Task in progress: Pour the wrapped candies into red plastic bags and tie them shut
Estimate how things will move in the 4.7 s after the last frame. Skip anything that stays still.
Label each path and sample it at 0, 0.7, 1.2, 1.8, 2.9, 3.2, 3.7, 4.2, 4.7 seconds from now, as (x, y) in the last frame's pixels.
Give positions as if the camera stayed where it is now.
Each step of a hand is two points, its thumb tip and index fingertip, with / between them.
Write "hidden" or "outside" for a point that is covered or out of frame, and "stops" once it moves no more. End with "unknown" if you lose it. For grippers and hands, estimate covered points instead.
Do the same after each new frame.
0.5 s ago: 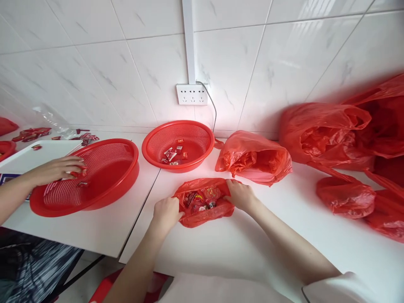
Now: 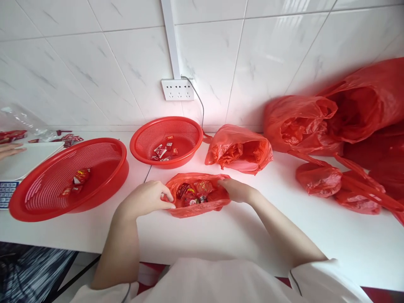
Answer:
small red plastic bag: (198, 194) (194, 173) (202, 187) (196, 185) (194, 188) (194, 188) (191, 184) (199, 182) (193, 176)
left hand: (174, 205)/(173, 207) (177, 149)/(176, 124) (202, 153)/(199, 170) (195, 151)/(202, 159) (191, 154)/(192, 164) (195, 156)/(197, 171) (186, 140)/(192, 149) (191, 154)/(195, 164) (178, 146)/(181, 162)
right hand: (225, 194)/(219, 193) (246, 133)/(242, 122) (207, 156)/(197, 151) (226, 158)/(205, 127) (204, 171)/(203, 129) (206, 159)/(200, 156) (211, 172)/(209, 173) (201, 158)/(193, 148) (224, 136)/(224, 158)

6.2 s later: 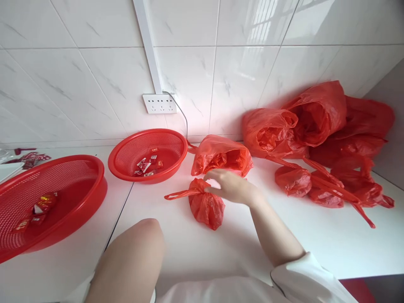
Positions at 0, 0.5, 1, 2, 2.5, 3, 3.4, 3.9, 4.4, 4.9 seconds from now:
small red plastic bag: (206, 204) (269, 204) (363, 188) (374, 192) (374, 192) (374, 192) hidden hidden hidden hidden
small red plastic bag: hidden hidden hidden hidden (213, 176) (189, 211) (191, 199) (191, 223) stops
red bag stuffed with spare bags: (222, 157) (222, 157) (222, 157) (227, 163) (229, 156) (215, 163) stops
right hand: (209, 189)/(205, 183) (272, 186)/(257, 176) (318, 170)/(330, 174) (224, 175)/(232, 177) (234, 166)/(230, 166) (205, 195)/(195, 186) (226, 181)/(224, 173) (216, 205)/(216, 204) (216, 199)/(214, 202) (213, 194)/(214, 196)

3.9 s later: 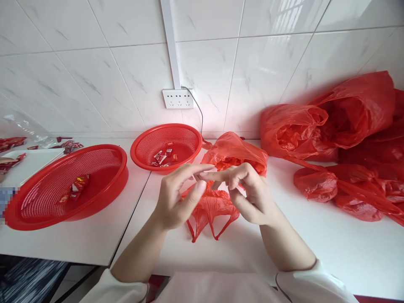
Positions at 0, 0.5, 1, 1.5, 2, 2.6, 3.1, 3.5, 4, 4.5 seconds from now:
small red plastic bag: (211, 210) (211, 210) (211, 210) (211, 210) (211, 210) (211, 210) (213, 198) (194, 197) (214, 195) (209, 194)
left hand: (204, 181)/(212, 167) (210, 181)/(218, 169) (206, 181)/(215, 167) (204, 179)/(214, 168) (203, 179)/(214, 165) (185, 176)/(199, 171) (201, 206)/(208, 185) (210, 197)/(201, 171) (204, 196)/(208, 178) (186, 204)/(190, 189)
right hand: (232, 193)/(233, 191) (232, 189)/(230, 190) (228, 183)/(230, 185) (224, 184)/(229, 186) (224, 183)/(229, 185) (220, 193)/(208, 189) (210, 246)/(197, 235) (220, 220)/(211, 224) (216, 203)/(214, 205) (223, 187)/(223, 185)

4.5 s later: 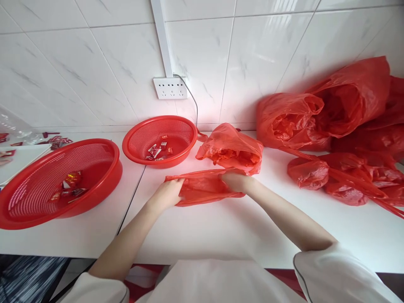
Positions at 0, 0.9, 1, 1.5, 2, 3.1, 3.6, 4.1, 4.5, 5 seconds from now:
small round red mesh basket: (160, 141) (160, 141) (159, 139) (173, 122) (191, 127) (183, 127) (167, 125) (187, 127) (202, 129) (178, 123)
large red-and-white candy packet: hidden hidden hidden (181, 156) (198, 165) (204, 169) (198, 191) stops
small red-and-white candy: hidden hidden hidden hidden hidden hidden hidden hidden (205, 156) (205, 173)
left hand: (182, 197)/(185, 182) (166, 158)/(174, 161) (169, 160)/(170, 157) (185, 172)/(189, 167) (190, 177)/(197, 169) (185, 174)/(191, 169) (180, 170)/(184, 166) unknown
right hand: (219, 179)/(219, 177) (215, 181)/(211, 167) (211, 176)/(205, 163) (207, 168)/(201, 162) (196, 184)/(191, 163) (202, 166)/(202, 173) (201, 169)/(200, 167) (194, 174)/(190, 161) (202, 159)/(200, 157) (205, 179)/(203, 170)

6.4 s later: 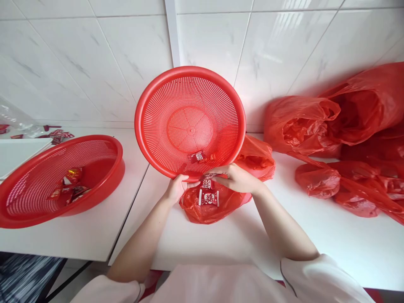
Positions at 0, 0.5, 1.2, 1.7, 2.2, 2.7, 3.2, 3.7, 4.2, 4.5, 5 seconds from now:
small round red mesh basket: (190, 124) (192, 125) (212, 131) (202, 128) (184, 123) (211, 129) (205, 128) (199, 127) stops
small dark red candy: (210, 175) hidden hidden hidden (218, 178) hidden hidden hidden hidden hidden hidden
small red-and-white candy: (198, 157) (198, 157) (204, 165) (209, 172) (226, 196) stops
small orange-red candy: hidden hidden hidden hidden (207, 156) (206, 158) (205, 162) (204, 166) (209, 163) (226, 158) (224, 157)
left hand: (189, 176)/(197, 174) (190, 176)/(197, 174) (197, 183)/(204, 179) (192, 179)/(199, 174) (187, 174)/(192, 171) (194, 181)/(201, 181) (193, 179)/(201, 176) stops

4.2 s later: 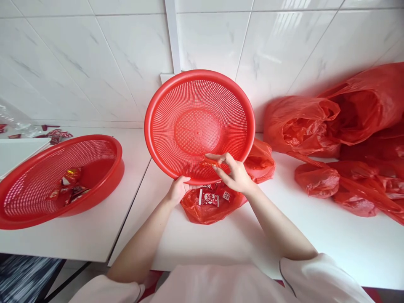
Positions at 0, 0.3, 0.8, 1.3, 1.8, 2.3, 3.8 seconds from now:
small round red mesh basket: (200, 127) (201, 128) (202, 128) (202, 129) (201, 129) (199, 129) (186, 128)
small orange-red candy: (210, 162) (227, 157) (226, 156) (218, 157) (215, 160) (209, 210) (209, 210)
small orange-red candy: (206, 165) (206, 165) (206, 165) (206, 165) (206, 165) (206, 165) (217, 181)
left hand: (191, 177)/(200, 174) (191, 178)/(201, 174) (192, 178)/(202, 175) (193, 178)/(203, 174) (192, 177)/(201, 173) (192, 178)/(202, 172) (186, 173)/(190, 173)
right hand: (217, 169)/(220, 168) (229, 153)/(229, 151) (228, 154)/(225, 149) (222, 156)/(219, 152) (217, 161)/(219, 157) (212, 166)/(208, 164) (215, 171)/(212, 174)

